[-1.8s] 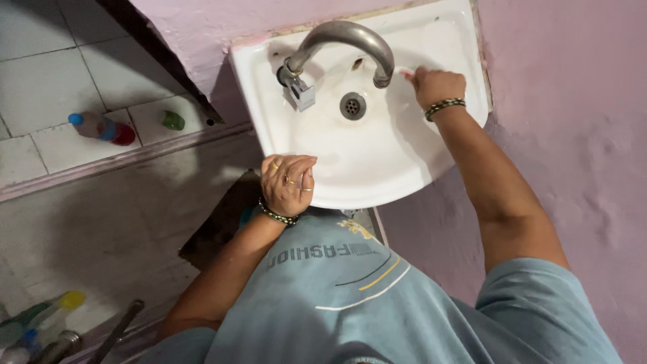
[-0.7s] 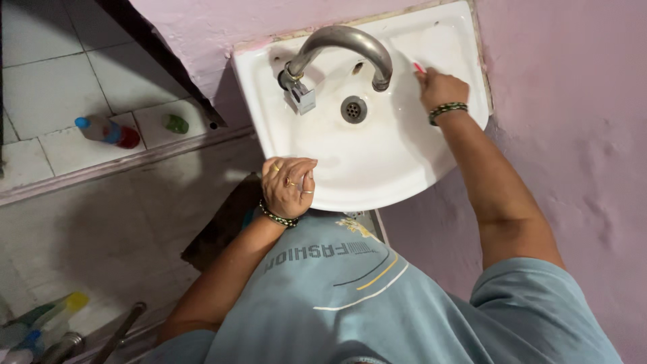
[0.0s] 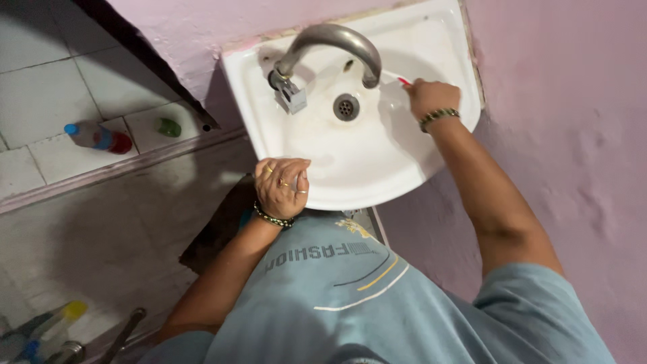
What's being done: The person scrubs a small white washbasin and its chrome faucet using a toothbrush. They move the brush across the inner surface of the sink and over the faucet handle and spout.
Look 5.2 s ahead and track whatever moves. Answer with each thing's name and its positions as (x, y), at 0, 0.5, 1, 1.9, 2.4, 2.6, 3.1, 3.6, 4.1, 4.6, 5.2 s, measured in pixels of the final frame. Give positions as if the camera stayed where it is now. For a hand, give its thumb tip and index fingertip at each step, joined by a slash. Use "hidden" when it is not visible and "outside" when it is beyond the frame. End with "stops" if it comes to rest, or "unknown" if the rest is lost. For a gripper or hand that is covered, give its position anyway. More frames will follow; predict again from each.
red and white toothbrush: (400, 80) (367, 87) (372, 101) (381, 144) (392, 133) (361, 132) (350, 132) (359, 133) (402, 105) (380, 109) (402, 107)
right hand: (408, 86)/(419, 92) (376, 90)/(387, 94) (376, 105)/(382, 114) (388, 142)/(409, 150) (398, 140)/(408, 145) (369, 140)/(387, 147) (363, 136)/(377, 141) (372, 138)/(384, 141) (406, 112)/(415, 121) (389, 110)/(402, 121) (408, 113)/(422, 124)

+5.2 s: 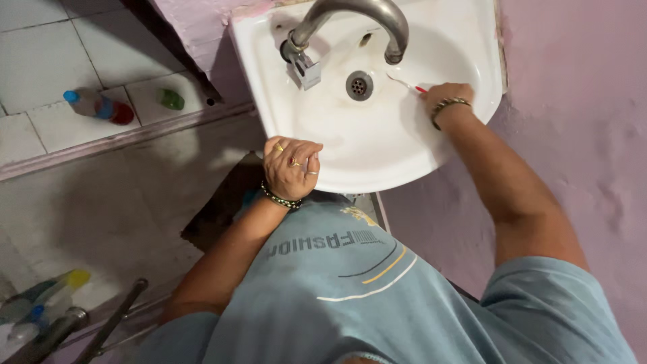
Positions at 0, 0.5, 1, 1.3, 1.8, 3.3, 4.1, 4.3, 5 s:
red and white toothbrush: (417, 88) (418, 83) (367, 94) (368, 86) (351, 123) (374, 116) (343, 140) (428, 104) (341, 132)
right hand: (423, 94)/(436, 107) (424, 89)/(436, 97) (368, 96)/(383, 111) (372, 94)/(381, 110) (359, 128)/(373, 131) (381, 121)/(402, 139) (359, 149)/(354, 145) (436, 113)/(431, 111) (354, 142)/(348, 137)

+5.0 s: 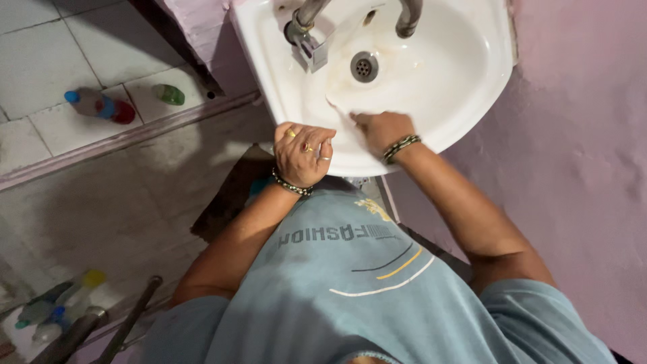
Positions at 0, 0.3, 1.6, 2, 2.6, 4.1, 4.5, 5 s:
red and white toothbrush: (352, 118) (427, 91) (492, 113) (496, 129) (442, 153) (393, 68) (411, 78) (392, 68)
right hand: (366, 128)/(359, 123) (433, 101)/(428, 96) (498, 123)/(497, 121) (497, 141)/(497, 140) (454, 148)/(461, 147) (402, 74)/(403, 78) (423, 81)/(424, 85) (405, 74)/(406, 77)

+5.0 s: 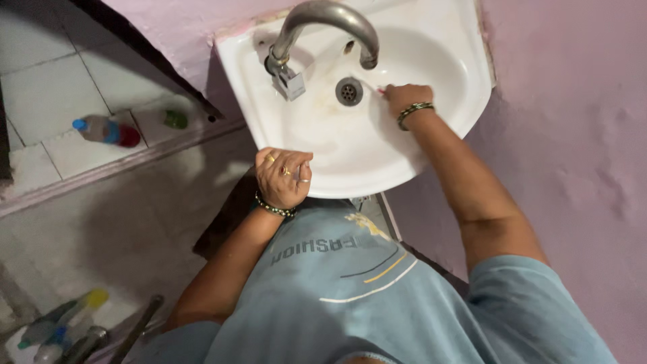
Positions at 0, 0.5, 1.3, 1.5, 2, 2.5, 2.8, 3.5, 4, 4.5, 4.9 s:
red and white toothbrush: (378, 90) (371, 88) (346, 111) (355, 100) (392, 63) (338, 93) (326, 118) (400, 48) (420, 43) (418, 49) (430, 53)
right hand: (390, 95)/(392, 97) (383, 94)/(386, 93) (347, 110)/(356, 117) (363, 104)/(366, 108) (404, 64)/(412, 64) (344, 88)/(345, 89) (342, 114)/(340, 112) (401, 54)/(401, 62) (425, 52)/(423, 57) (422, 62)/(427, 68) (434, 64)/(437, 70)

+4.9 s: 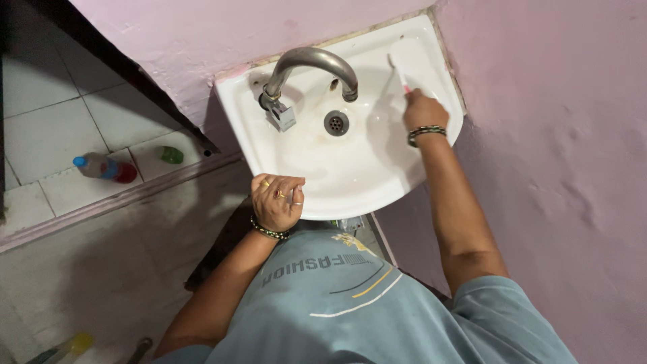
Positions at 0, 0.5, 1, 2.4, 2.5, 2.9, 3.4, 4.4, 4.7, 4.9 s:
red and white toothbrush: (406, 87) (422, 112) (388, 67) (359, 92) (360, 95) (398, 80) (379, 84) (370, 73) (345, 89) (380, 87)
right hand: (411, 96)/(415, 101) (427, 117)/(431, 123) (395, 74)/(397, 82) (358, 94)/(357, 99) (359, 97)/(358, 100) (393, 86)/(389, 94) (381, 84)/(397, 90) (380, 68)/(390, 72) (365, 84)/(374, 85) (383, 86)/(399, 87)

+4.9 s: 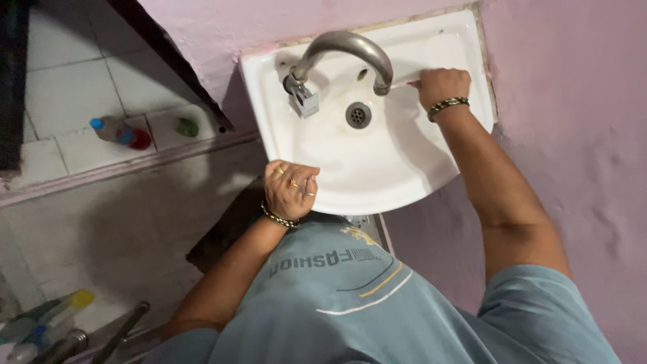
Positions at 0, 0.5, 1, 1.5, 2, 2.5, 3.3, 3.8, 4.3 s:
red and white toothbrush: (407, 84) (390, 82) (357, 91) (337, 111) (351, 91) (349, 103) (347, 131) (366, 132) (350, 131)
right hand: (410, 83)/(426, 86) (391, 79)/(404, 82) (368, 88)/(384, 90) (351, 100)/(361, 105) (354, 78)/(364, 87) (352, 105)/(366, 104) (352, 133)/(354, 137) (366, 136)/(372, 142) (362, 135)/(371, 140)

